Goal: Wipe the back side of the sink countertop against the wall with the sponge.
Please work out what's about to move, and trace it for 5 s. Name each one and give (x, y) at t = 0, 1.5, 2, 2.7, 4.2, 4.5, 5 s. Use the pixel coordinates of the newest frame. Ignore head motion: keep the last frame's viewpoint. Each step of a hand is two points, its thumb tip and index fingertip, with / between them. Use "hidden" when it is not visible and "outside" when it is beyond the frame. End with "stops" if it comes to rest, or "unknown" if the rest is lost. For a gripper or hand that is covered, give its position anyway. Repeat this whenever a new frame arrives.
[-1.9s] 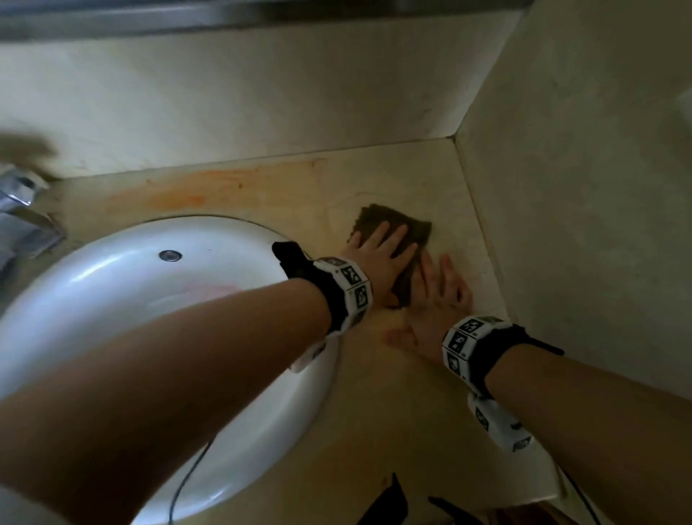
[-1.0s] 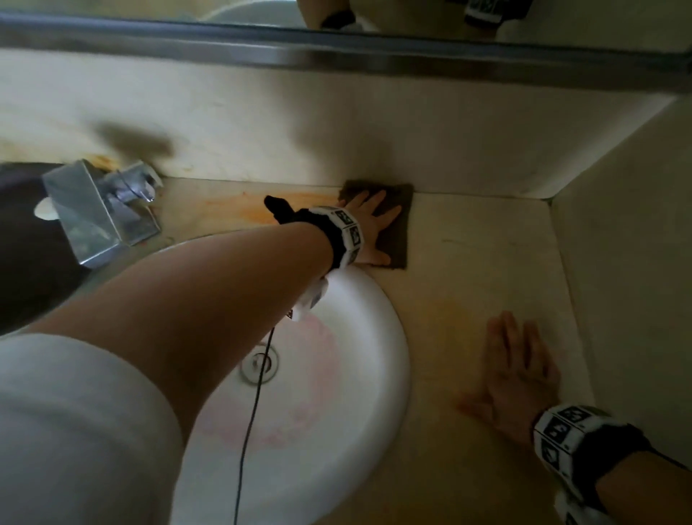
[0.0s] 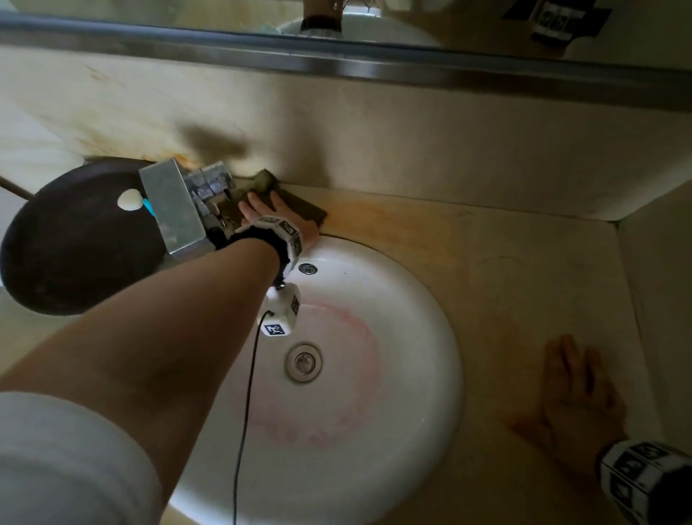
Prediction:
dark olive scouring sponge: (272, 202) (283, 202) (405, 229) (387, 213) (263, 195) (283, 198) (407, 224)
left hand: (317, 222)/(271, 189) (326, 222)/(290, 185) (445, 260)/(420, 218) (413, 232)/(408, 212) (279, 220)/(272, 190) (303, 219)/(289, 195) (425, 250)/(410, 224)
right hand: (496, 409)/(558, 342) (442, 309)/(475, 255) (443, 306)/(474, 256) stops

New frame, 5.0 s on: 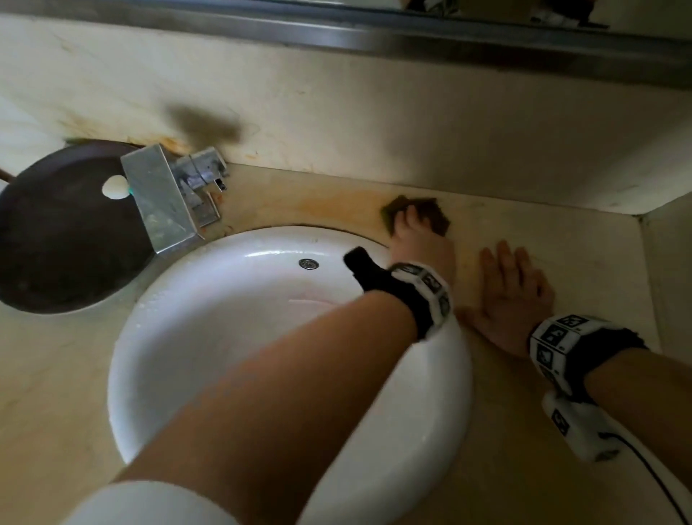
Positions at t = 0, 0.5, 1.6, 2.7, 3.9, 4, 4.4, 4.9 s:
dark olive scouring sponge: (416, 217) (335, 202) (321, 194) (413, 205) (479, 307) (488, 329) (499, 333) (541, 398)
left hand: (435, 245)/(419, 217) (371, 219)/(359, 214) (340, 211)/(333, 205) (428, 227)/(422, 209) (507, 361)/(509, 328) (505, 398)/(510, 362) outside/(489, 440) outside/(488, 433)
right hand: (453, 303)/(486, 250) (453, 305)/(485, 250) (454, 306)/(485, 250) (455, 305)/(484, 251) (500, 353)/(490, 287) (503, 373)/(492, 315) (522, 322)/(491, 277) (538, 418)/(535, 367)

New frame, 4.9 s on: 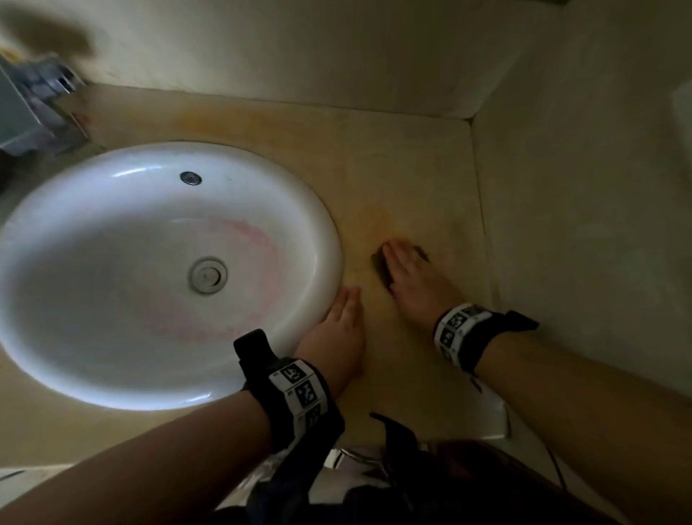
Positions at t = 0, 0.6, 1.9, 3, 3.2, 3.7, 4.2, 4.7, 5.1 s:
dark olive scouring sponge: (396, 263) (436, 251) (398, 268) (445, 367) (366, 376) (369, 374) (235, 419) (154, 431) outside
left hand: (357, 361)/(356, 294) (357, 368)/(357, 296) (337, 403)/(340, 338) (289, 436)/(298, 402) (291, 433)/(299, 402) (272, 448)/(287, 390) (241, 449)/(265, 405) (162, 463)/(173, 439) outside
right hand: (394, 277)/(391, 241) (424, 265)/(440, 233) (387, 285)/(399, 250) (438, 392)/(454, 357) (357, 405)/(368, 362) (356, 405)/(376, 365) (228, 458)/(240, 415) (167, 467)/(173, 429) (136, 476)/(136, 434)

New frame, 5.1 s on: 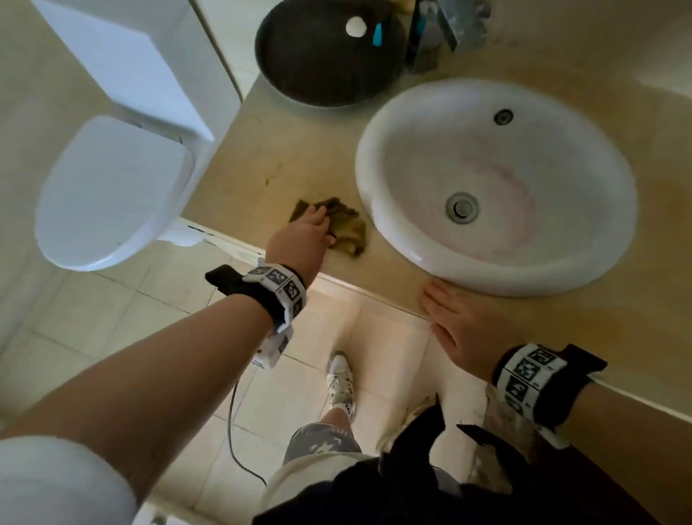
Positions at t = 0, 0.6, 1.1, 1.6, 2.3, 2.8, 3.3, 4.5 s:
dark olive scouring sponge: (333, 223) (248, 177) (373, 254) (461, 307) (677, 356) (615, 330) (643, 309) (569, 178)
left hand: (329, 227)/(329, 209) (243, 189)/(243, 181) (362, 263)/(361, 251) (449, 330)/(474, 315) (524, 338)/(546, 304) (535, 340)/(554, 307) (612, 318)/(631, 270) (578, 206)/(591, 112)
right hand: (433, 326)/(422, 299) (411, 316)/(410, 291) (412, 319)/(403, 279) (473, 338)/(473, 308) (624, 363)/(644, 331) (583, 346)/(578, 312) (588, 321)/(603, 280) (577, 176)/(568, 165)

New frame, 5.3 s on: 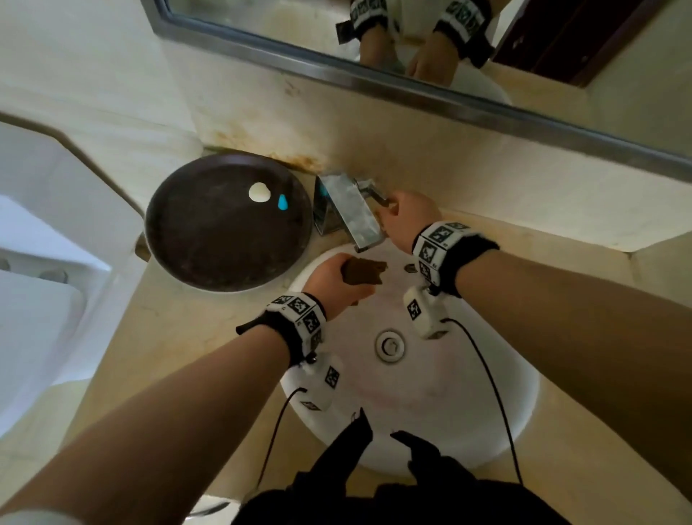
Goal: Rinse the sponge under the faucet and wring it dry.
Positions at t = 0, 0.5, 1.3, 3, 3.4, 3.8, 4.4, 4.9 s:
dark olive scouring sponge: (363, 271) (371, 259) (357, 258) (365, 267) (364, 267) (363, 268) stops
left hand: (374, 286)/(364, 267) (372, 258)/(369, 266) (366, 262)/(356, 237) (348, 247)/(355, 238) (355, 248)/(357, 250) (357, 252)/(356, 262) (357, 262)/(362, 235) (371, 274)/(363, 265)
right hand: (379, 203)/(379, 209) (388, 193)/(387, 204) (366, 236)/(361, 236) (370, 254)/(365, 254) (369, 254)/(367, 253) unknown

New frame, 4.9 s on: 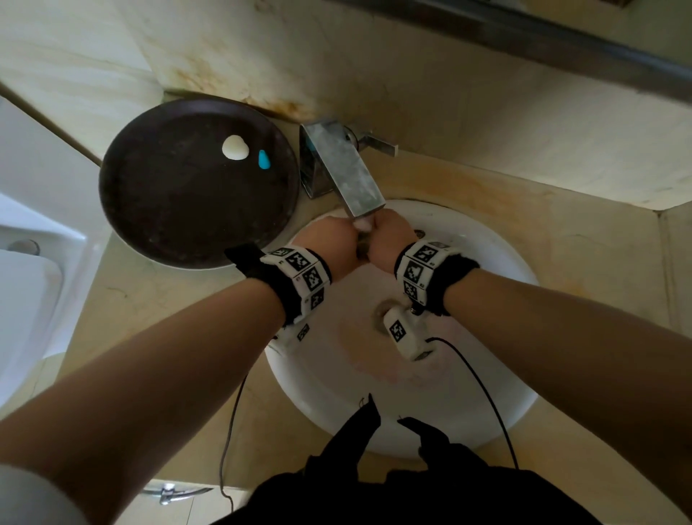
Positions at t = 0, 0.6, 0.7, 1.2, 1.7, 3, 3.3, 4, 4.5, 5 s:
dark olive scouring sponge: (362, 242) (364, 230) (365, 232) (366, 232) (367, 232) hidden (379, 243) (368, 236) (360, 231) (367, 239)
left hand: (369, 243)/(360, 233) (364, 227)/(366, 214) (356, 227)/(366, 210) (364, 212)/(369, 207) (349, 209)/(355, 203) (354, 215)/(363, 220) (383, 206)/(378, 217) (363, 217)/(362, 211) (357, 221)/(352, 199) (354, 204)/(360, 200)
right hand: (366, 233)/(362, 233) (379, 201)/(363, 220) (380, 197)/(359, 217) (365, 223)/(358, 232) (373, 196)/(365, 211) (357, 215)/(359, 220) (380, 202)/(369, 223) (354, 224)/(357, 221) (366, 204)/(357, 220) (373, 208)/(361, 228)

